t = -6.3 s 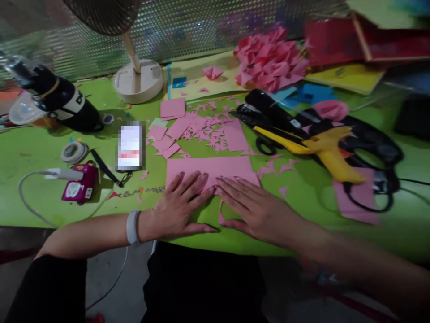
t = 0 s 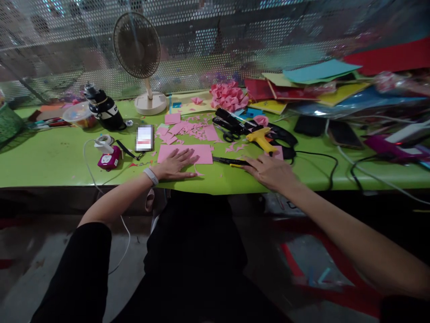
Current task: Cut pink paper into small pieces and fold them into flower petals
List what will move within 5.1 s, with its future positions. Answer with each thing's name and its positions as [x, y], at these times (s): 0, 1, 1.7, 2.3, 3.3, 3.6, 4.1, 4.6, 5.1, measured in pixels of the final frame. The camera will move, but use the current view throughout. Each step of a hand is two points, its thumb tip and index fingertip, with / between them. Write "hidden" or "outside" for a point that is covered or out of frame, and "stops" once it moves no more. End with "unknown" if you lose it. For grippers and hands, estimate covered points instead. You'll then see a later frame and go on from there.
yellow and black utility knife: [235, 162] [230, 168] [225, 164] [223, 160] [213, 163] [213, 165] [210, 165] [205, 166] [201, 166]
left hand: [195, 176]/[199, 157] [196, 178]/[198, 155] [203, 172]/[200, 152] unknown
right hand: [244, 166]/[244, 158] [238, 172]/[238, 162] [234, 167]/[234, 159] [229, 162]/[230, 155] [222, 166]/[224, 158] [224, 169]/[224, 161] [222, 168]/[222, 160] [218, 168]/[220, 163] [214, 168]/[216, 162]

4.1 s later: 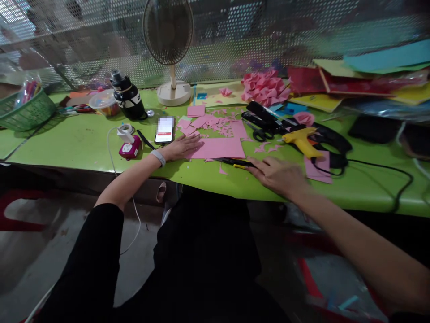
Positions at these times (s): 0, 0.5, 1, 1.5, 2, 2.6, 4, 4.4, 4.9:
pink paper strip: hidden hidden hidden hidden hidden hidden hidden [217, 148] [223, 138]
yellow and black utility knife: [239, 163] [232, 164] [228, 163] [221, 162] [220, 162] [215, 162] [250, 132] [252, 128] [252, 128]
left hand: [193, 150]/[202, 143] [192, 151]/[202, 144] [192, 151]/[203, 144] [192, 152]/[203, 144] [197, 153]/[205, 144] [193, 151]/[201, 146] [199, 155]/[197, 146] [207, 147]/[204, 139] [217, 123]/[214, 133]
right hand: [248, 167]/[248, 158] [243, 167]/[245, 161] [238, 167]/[240, 160] [232, 166]/[234, 159] [232, 165]/[234, 159] [227, 165]/[230, 160] [250, 142]/[258, 138] [222, 157]/[229, 153] [225, 130]/[231, 134]

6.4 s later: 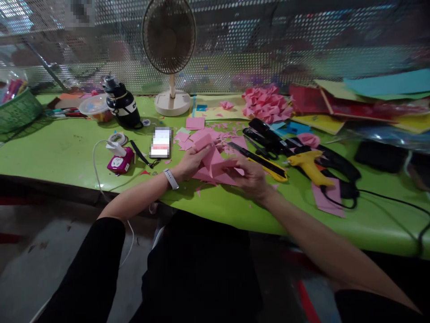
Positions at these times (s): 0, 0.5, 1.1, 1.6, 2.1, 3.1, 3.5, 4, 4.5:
pink paper strip: [210, 153] [218, 160] [219, 160] [219, 159] [219, 159] [217, 158] [216, 155] [216, 150] [221, 146]
left hand: [214, 145]/[219, 144] [225, 161]/[228, 156] [223, 155]/[226, 157] [223, 155]/[228, 155] [221, 153]/[227, 152] [217, 144]/[230, 145] [216, 144]/[228, 144] [218, 146]/[224, 147] [224, 167]/[221, 169]
right hand: [221, 169]/[217, 167] [221, 160]/[225, 166] [221, 158]/[226, 167] [221, 158]/[225, 166] [222, 157]/[224, 163] [215, 163]/[216, 173] [214, 165]/[217, 174] [216, 164]/[222, 173] [220, 160]/[224, 170]

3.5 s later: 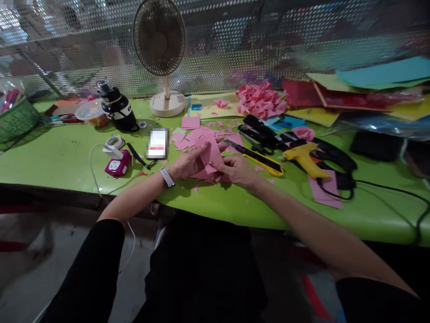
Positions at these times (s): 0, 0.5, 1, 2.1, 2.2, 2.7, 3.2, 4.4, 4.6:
pink paper strip: [211, 153] [210, 148] [215, 144] [217, 153] [214, 150] [209, 144] [196, 131] stops
yellow and black utility knife: [259, 159] [259, 159] [259, 159] [259, 159] [259, 159] [259, 159] [250, 152] [243, 146] [243, 148]
left hand: [210, 142]/[222, 142] [212, 145]/[219, 145] [220, 165]/[217, 168] [209, 160]/[208, 160] [212, 156]/[206, 158] [212, 154]/[209, 153] [199, 140]/[198, 144] [200, 141]/[189, 148] [200, 141]/[193, 146]
right hand: [209, 164]/[213, 172] [211, 162]/[219, 172] [215, 158]/[220, 168] [222, 158]/[225, 166] [219, 161]/[222, 167] [225, 160]/[224, 162] [246, 157]/[250, 154] [243, 151]/[238, 147] [243, 151]/[238, 148]

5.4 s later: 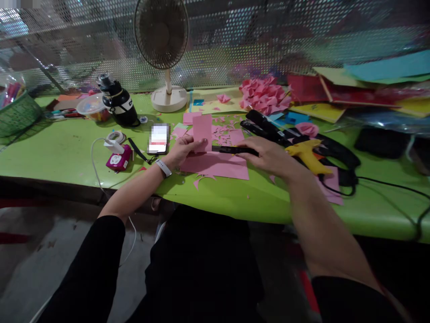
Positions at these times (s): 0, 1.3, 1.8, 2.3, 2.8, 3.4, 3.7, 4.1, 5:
pink paper strip: [202, 133] [201, 132] [197, 130] [205, 140] [207, 147] [216, 142] stops
yellow and black utility knife: [235, 150] [228, 153] [225, 160] [245, 151] [248, 152] [268, 156] stops
left hand: [206, 140]/[201, 143] [204, 138]/[203, 139] [203, 137]/[200, 140] [212, 148]/[205, 149] [212, 151]/[205, 147] [210, 139]/[209, 145] [213, 142]/[214, 145] [217, 150]/[217, 149] [217, 149]/[218, 149]
right hand: [238, 154]/[230, 150] [231, 158]/[226, 153] [231, 161]/[226, 157] [235, 150]/[231, 137] [240, 142]/[230, 139] [221, 155]/[216, 155] [221, 150]/[226, 154] stops

